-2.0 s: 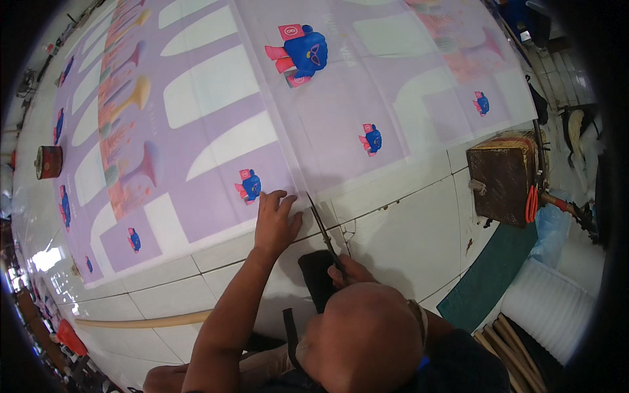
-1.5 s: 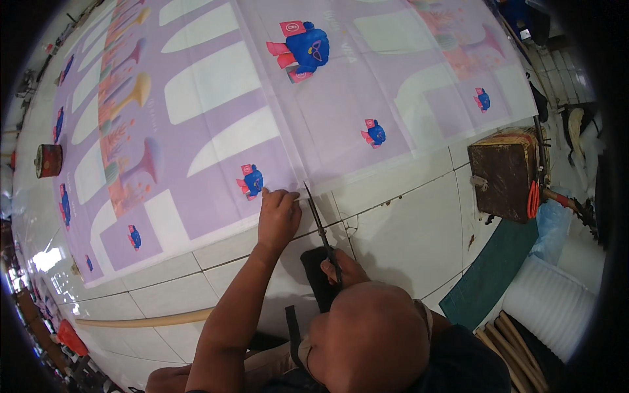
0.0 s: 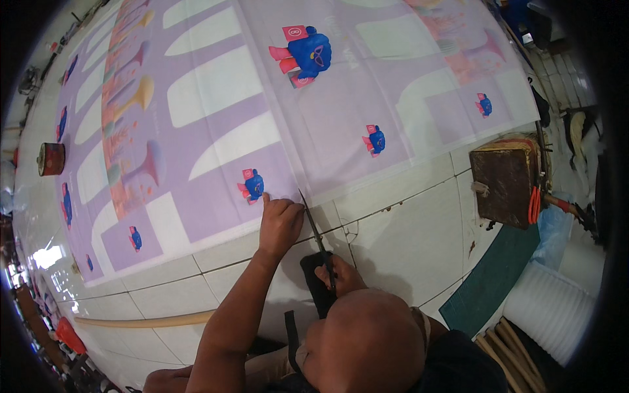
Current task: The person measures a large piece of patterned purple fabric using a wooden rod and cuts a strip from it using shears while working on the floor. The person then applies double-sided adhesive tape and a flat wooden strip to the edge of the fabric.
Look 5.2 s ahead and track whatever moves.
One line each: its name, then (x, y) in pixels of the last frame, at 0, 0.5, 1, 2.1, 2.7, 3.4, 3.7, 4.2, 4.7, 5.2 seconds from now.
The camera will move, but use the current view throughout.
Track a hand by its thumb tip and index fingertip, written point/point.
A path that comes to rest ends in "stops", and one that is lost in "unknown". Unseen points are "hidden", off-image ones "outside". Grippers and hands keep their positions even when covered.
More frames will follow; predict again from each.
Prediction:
large black shears: (318, 240) (319, 238) (310, 224) (309, 210) (304, 200) (306, 194) (299, 185) (287, 156) (277, 127) (264, 89)
left hand: (300, 212)/(301, 208) (300, 213)/(302, 209) (298, 215)/(299, 211) (296, 222)/(298, 202) (302, 229)/(299, 206) (311, 231)/(304, 202) (308, 232)/(302, 206) (313, 231)/(302, 209) stops
right hand: (317, 270)/(325, 268) (318, 268)/(324, 269) (307, 254)/(318, 257) (308, 239)/(320, 243) (300, 226)/(313, 232) (304, 220)/(317, 229) (294, 209)/(304, 217) (282, 179)/(299, 192) (270, 148)/(288, 163) (255, 104)/(272, 124)

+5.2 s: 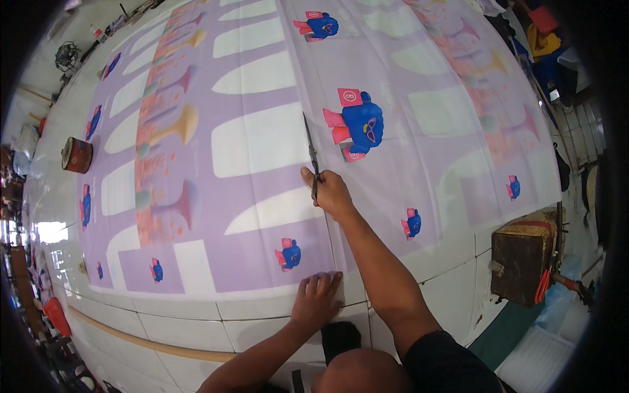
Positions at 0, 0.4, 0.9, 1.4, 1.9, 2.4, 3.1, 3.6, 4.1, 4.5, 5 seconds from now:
large black shears: (313, 155) (304, 126) (296, 91) (294, 85) (292, 86) (295, 98) (292, 83) (293, 80) (286, 54) (285, 47) (281, 32)
left hand: (340, 304)/(337, 274) (338, 305)/(337, 277) (337, 306)/(337, 280) (334, 279)/(324, 246) (309, 153)/(285, 127) (310, 165)/(289, 142) (314, 172)/(291, 150) unknown
right hand: (302, 170)/(315, 191) (293, 137)/(309, 158) (284, 98)/(298, 121) (282, 90)/(294, 115) (282, 94)/(293, 118) (285, 111)/(299, 127) (282, 96)/(295, 107) (283, 92)/(296, 104) (277, 64)/(290, 76) (277, 57)/(289, 70) (273, 37)/(285, 54)

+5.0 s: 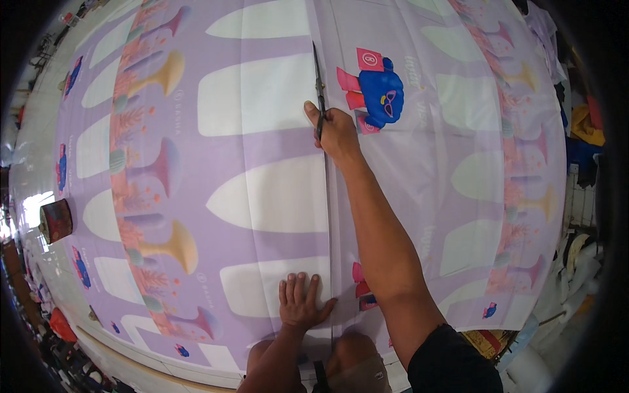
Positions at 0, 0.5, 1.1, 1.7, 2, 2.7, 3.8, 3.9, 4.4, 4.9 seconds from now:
large black shears: (319, 89) (315, 59) (307, 56) (314, 61) (314, 52) (308, 30) (304, 0) outside outside outside
left hand: (333, 299)/(317, 278) (333, 299)/(316, 279) (304, 117)/(281, 84) (318, 124)/(292, 87) (321, 126)/(293, 89) (322, 127)/(293, 91) (322, 130)/(294, 94) (321, 131)/(294, 95) (322, 134)/(295, 97) (322, 138)/(295, 102)
right hand: (307, 103)/(320, 131) (302, 62)/(314, 92) (299, 66)/(314, 91) (303, 77)/(313, 103) (302, 68)/(315, 89) (297, 42)/(312, 64) (293, 5)/(305, 29) (293, 6)/(306, 29) outside/(304, 11) outside/(303, 4)

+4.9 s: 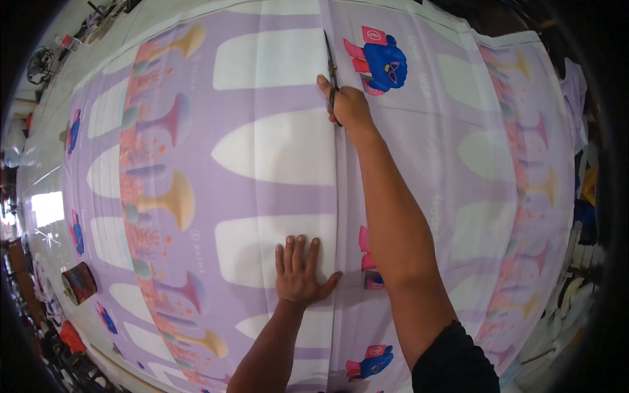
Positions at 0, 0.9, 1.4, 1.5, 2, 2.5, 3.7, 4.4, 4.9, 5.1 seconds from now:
large black shears: (331, 72) (320, 31) (314, 12) (312, 11) outside (453, 220) (429, 383) outside hidden hidden
left hand: (336, 275)/(314, 242) (337, 277)/(317, 246) (339, 278)/(320, 249) (340, 278)/(321, 249) (339, 278)/(319, 249) (332, 275)/(311, 242) outside outside outside/(217, 392) (225, 391)/(213, 385)
right hand: (315, 80)/(331, 104) (312, 42)/(327, 64) (312, 21)/(325, 40) (310, 17)/(324, 35) (314, 11)/(322, 32) (420, 239)/(418, 231) (407, 359)/(420, 354) (377, 387)/(381, 385) outside outside

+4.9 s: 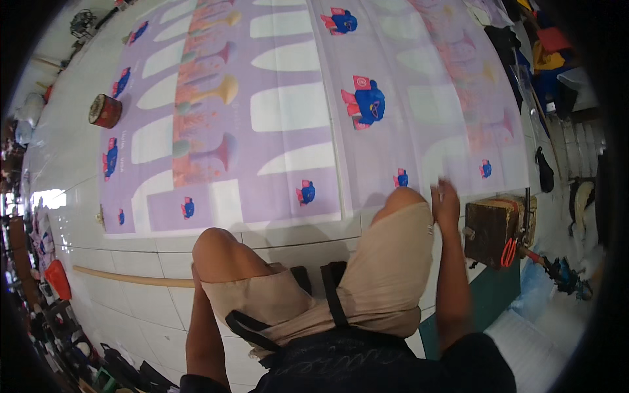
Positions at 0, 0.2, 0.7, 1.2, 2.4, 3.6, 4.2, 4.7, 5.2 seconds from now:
long purple patterned fabric sheet: (430, 98) (430, 98) (436, 102) (432, 104) (430, 80) (454, 35) (450, 23) (433, 2) (363, 15)
left hand: (213, 259)/(206, 252) (217, 235)/(203, 225) (219, 232)/(205, 224) (213, 298)/(199, 298) (315, 322)/(301, 309) (298, 259)/(242, 201) (89, 378)/(95, 377) (87, 353)/(94, 357) (19, 245)/(20, 245)
right hand: (430, 190)/(436, 184) (353, 161)/(353, 141) (345, 188)/(348, 173) (398, 138)/(404, 129) (524, 118)/(512, 123) (509, 13)/(507, 27) unknown

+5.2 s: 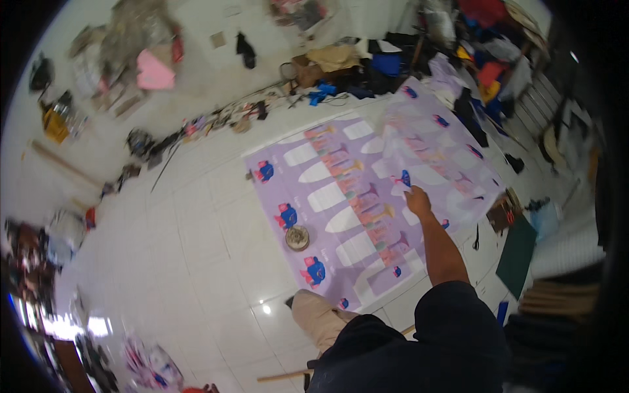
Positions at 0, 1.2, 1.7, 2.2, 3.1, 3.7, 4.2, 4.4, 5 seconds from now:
long purple patterned fabric sheet: (437, 157) (360, 112) (365, 199) (361, 204) (353, 192) (341, 178) (339, 172) (339, 173) (359, 187)
left hand: (223, 380)/(217, 380) (180, 226)/(183, 229) (320, 232)/(324, 236) (324, 177)/(318, 162) (274, 162)/(269, 156) (269, 146)/(265, 134) (264, 154)/(264, 143) (263, 158)/(261, 147) (275, 181)/(271, 180)
right hand: (416, 190)/(423, 188) (356, 145)/(364, 143) (341, 257)/(343, 259) (349, 283)/(354, 283) (334, 308)/(339, 308) (331, 301)/(332, 303) (331, 300)/(334, 302) (332, 301)/(335, 303) (304, 247)/(319, 249)

